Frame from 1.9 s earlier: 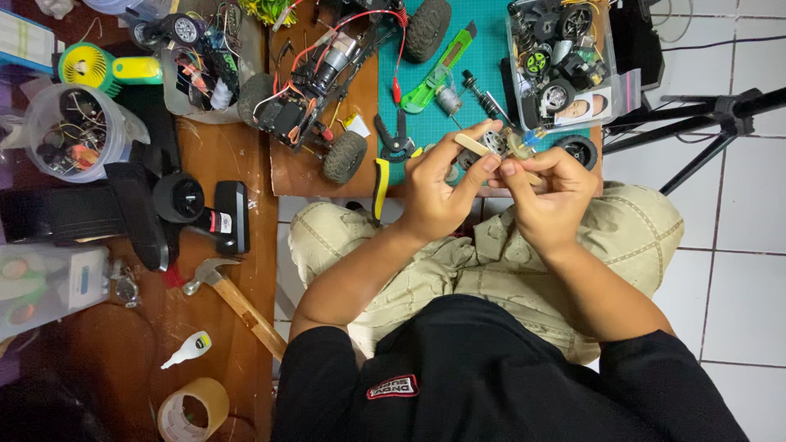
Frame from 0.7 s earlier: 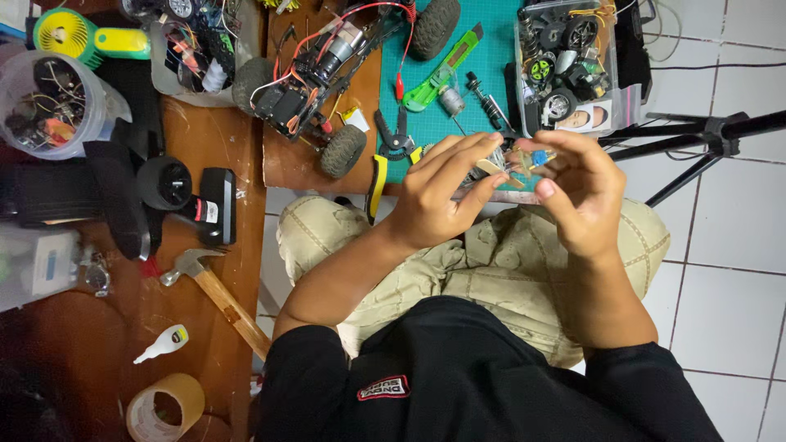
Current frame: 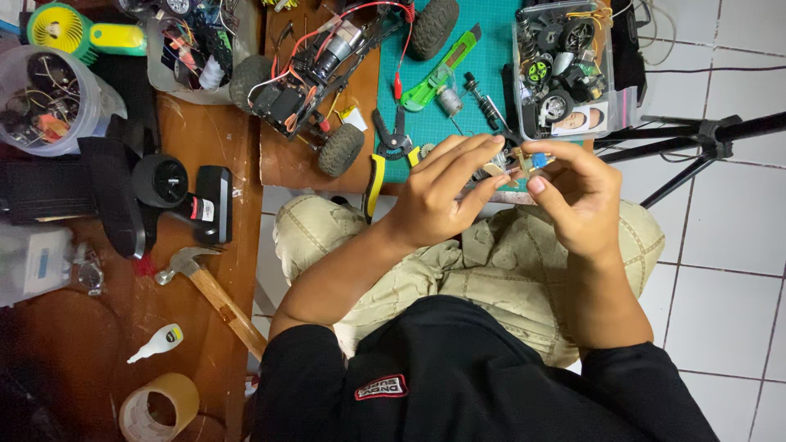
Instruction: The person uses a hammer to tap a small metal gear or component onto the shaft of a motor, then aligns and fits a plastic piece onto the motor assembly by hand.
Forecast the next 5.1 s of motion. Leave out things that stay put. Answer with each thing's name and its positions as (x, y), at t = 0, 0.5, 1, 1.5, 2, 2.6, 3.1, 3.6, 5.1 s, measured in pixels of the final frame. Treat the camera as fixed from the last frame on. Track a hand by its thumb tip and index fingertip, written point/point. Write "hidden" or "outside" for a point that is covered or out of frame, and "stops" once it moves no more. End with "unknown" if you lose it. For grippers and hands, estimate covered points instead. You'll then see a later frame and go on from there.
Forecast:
small silver cylindrical motor: (491, 167) (492, 166) (495, 169) (495, 170) (496, 172) (499, 173) (493, 169) (437, 127) (420, 198)
claw hammer with wooden handle: (216, 296) (216, 296) (216, 296) (216, 296) (216, 296) (216, 296) (216, 296) (216, 296) (161, 283)
wooden stick assembly with axle, gear and blue piece: (521, 167) (521, 168) (523, 170) (521, 172) (522, 174) (524, 175) (519, 180) (546, 130) (396, 132)
left hand: (499, 175)/(495, 142) (501, 176)/(497, 140) (502, 181)/(499, 143) (501, 182)/(498, 143) (501, 185)/(501, 146) (504, 185)/(503, 149) (507, 182)/(502, 144) (447, 136)/(438, 102) (190, 280)/(152, 292)
right hand: (531, 180)/(533, 147) (528, 178)/(528, 151) (527, 176)/(529, 155) (527, 180)/(527, 158) (528, 187)/(529, 156) (526, 181)/(529, 160) (510, 201)/(514, 185) (549, 152)/(545, 153) (418, 178)/(420, 188)

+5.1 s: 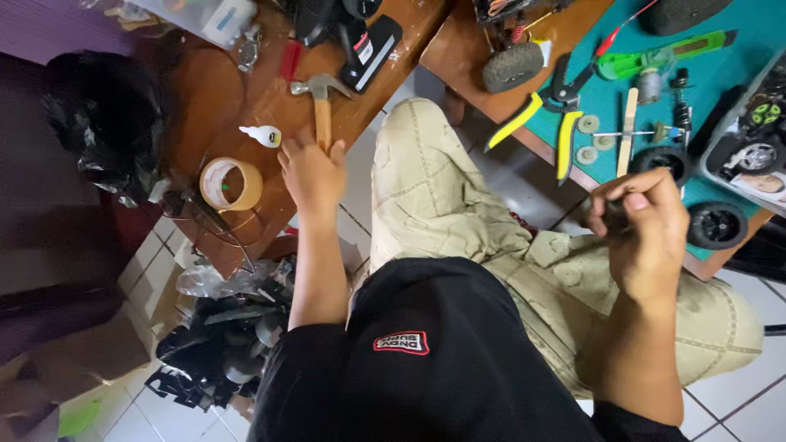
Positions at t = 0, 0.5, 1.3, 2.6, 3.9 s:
small silver cylindrical motor: (618, 214) (611, 211) (596, 234) (553, 355) (523, 363)
claw hammer with wooden handle: (323, 129) (327, 131) (487, 204) (525, 312) (514, 310)
left hand: (342, 142)/(311, 131) (338, 144)/(318, 146) (488, 220)/(483, 197) (504, 311)/(521, 303) (497, 305)/(516, 304)
right hand: (636, 194)/(625, 203) (586, 209)/(600, 188) (564, 239)/(604, 214) (522, 335)/(580, 339) (516, 363)/(532, 360)

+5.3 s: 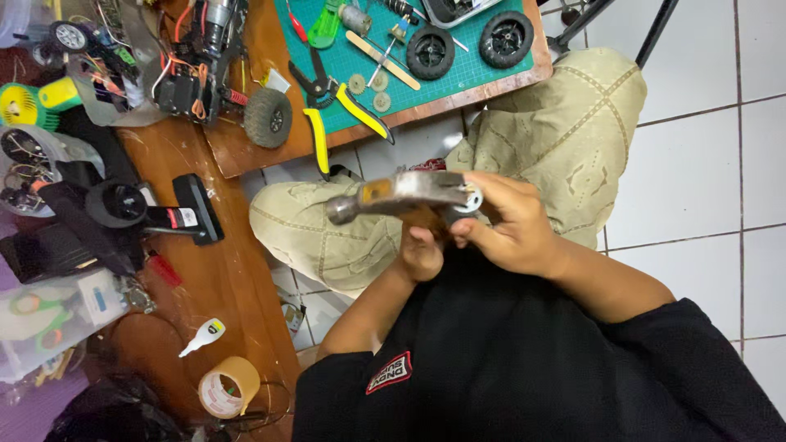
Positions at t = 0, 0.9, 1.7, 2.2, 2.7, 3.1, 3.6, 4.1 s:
small silver cylindrical motor: (468, 203) (471, 209) (465, 204) (466, 205) (474, 203) (486, 200) (488, 196) (506, 206)
claw hammer with wooden handle: (415, 215) (430, 217) (423, 200) (430, 199) (428, 200) (426, 205) (404, 213) (417, 235)
left hand: (417, 233)/(457, 199) (455, 223)/(477, 207) (443, 221)/(466, 201) (464, 238)/(478, 212) (464, 220)/(472, 222) (462, 222)/(470, 229) (420, 232)/(410, 198) (424, 253)/(409, 237)
right hand: (452, 219)/(446, 174) (446, 220)/(449, 192) (440, 212)/(443, 183) (434, 223)/(444, 184) (446, 209)/(450, 191) (451, 219)/(455, 198) (484, 203)/(490, 184) (494, 205)/(515, 192)

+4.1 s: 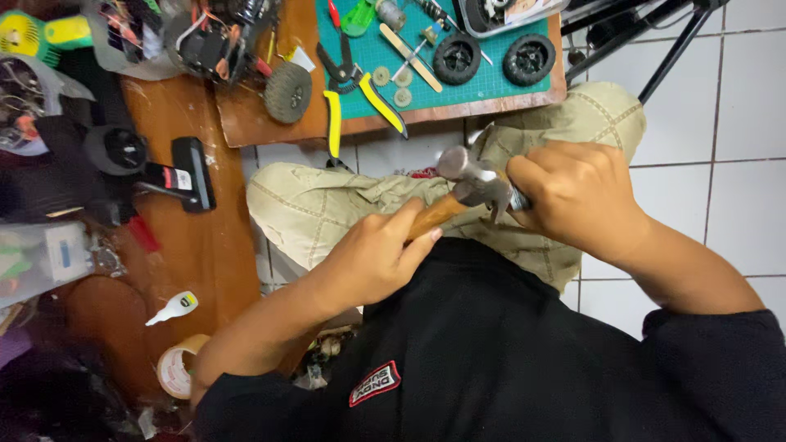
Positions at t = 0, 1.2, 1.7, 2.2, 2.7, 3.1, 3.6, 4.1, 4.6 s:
small silver cylindrical motor: (519, 198) (506, 267) (509, 272) (535, 232) (559, 200) (550, 223) (554, 207) (519, 189) (446, 162)
claw hammer with wooden handle: (430, 217) (445, 263) (445, 258) (454, 249) (474, 248) (475, 254) (477, 255) (464, 248) (435, 239)
left hand: (436, 235)/(421, 220) (447, 276)/(431, 272) (446, 271)/(437, 269) (467, 266)/(454, 263) (485, 260)/(473, 262) (482, 270)/(470, 267) (488, 276)/(466, 267) (476, 262)/(455, 263) (457, 162)/(447, 132)
right hand: (507, 197)/(531, 184) (492, 269)/(507, 255) (508, 276)/(523, 264) (513, 238)/(519, 215) (580, 195)/(573, 190) (548, 169)/(538, 180) (533, 195)/(526, 211) (518, 192)/(490, 206) (458, 159)/(438, 147)

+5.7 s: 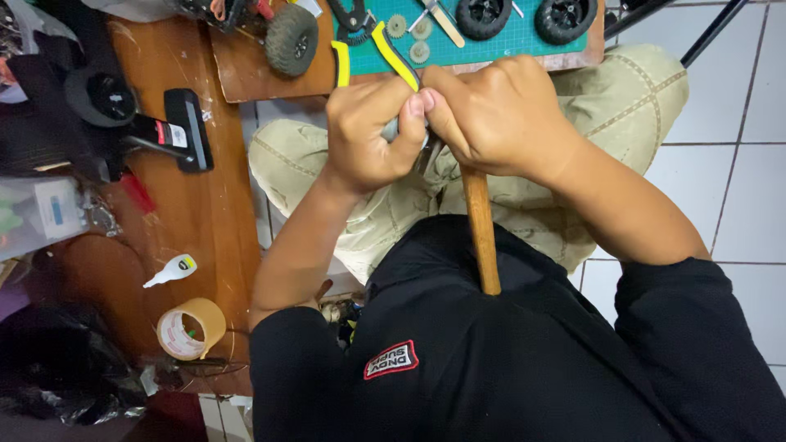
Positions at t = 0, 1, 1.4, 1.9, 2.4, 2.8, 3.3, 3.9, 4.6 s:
small silver cylindrical motor: (395, 130) (358, 212) (373, 241) (388, 271) (385, 268) (380, 261) (362, 274) (367, 279) (373, 250)
claw hammer with wooden handle: (473, 184) (422, 222) (429, 261) (444, 268) (442, 265) (433, 264) (430, 258) (440, 248) (449, 245)
left hand: (422, 95)/(414, 109) (370, 190)/(363, 205) (401, 260)/(371, 250) (415, 293)/(381, 268) (411, 288)/(379, 265) (410, 299)/(370, 252) (391, 282)/(374, 270) (397, 283)/(377, 276) (389, 248)/(369, 236)
right hand: (424, 99)/(442, 97) (439, 244)/(412, 209) (438, 269)/(433, 265) (449, 270)/(448, 271) (448, 266)/(445, 273) (433, 277)/(422, 263) (432, 269)/(423, 258) (437, 262)/(430, 252) (418, 228)/(405, 212)

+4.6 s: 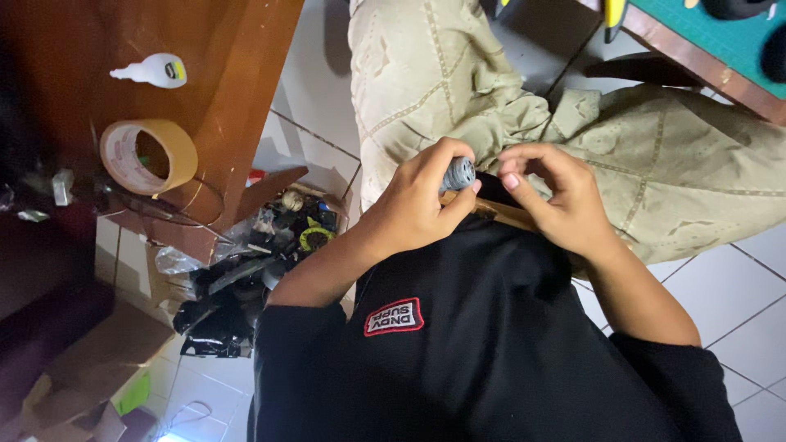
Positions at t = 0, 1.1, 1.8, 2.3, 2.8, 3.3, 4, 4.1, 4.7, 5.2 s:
small silver cylindrical motor: (457, 174) (491, 180) (497, 186) (522, 174) (598, 140) (622, 119) (712, 85) (710, 67) (682, 77) (664, 147)
claw hammer with wooden handle: (504, 212) (504, 212) (504, 212) (504, 212) (504, 212) (514, 221) (452, 157) (448, 156) stops
left hand: (474, 184)/(467, 158) (500, 186)/(505, 157) (511, 190)/(516, 162) (538, 187)/(540, 147) (509, 188)/(506, 150) (500, 233)/(526, 206) (475, 194)/(474, 192) (467, 192)/(474, 187) (467, 188)/(489, 180) (469, 200)/(489, 177)
right hand: (504, 181)/(502, 156) (515, 183)/(521, 172) (513, 195)/(531, 183) (518, 204)/(551, 142) (635, 142)/(602, 106) (611, 158)/(638, 76) (746, 107)/(673, 81) (751, 94)/(669, 63) (705, 110)/(645, 59) (670, 184)/(639, 113)

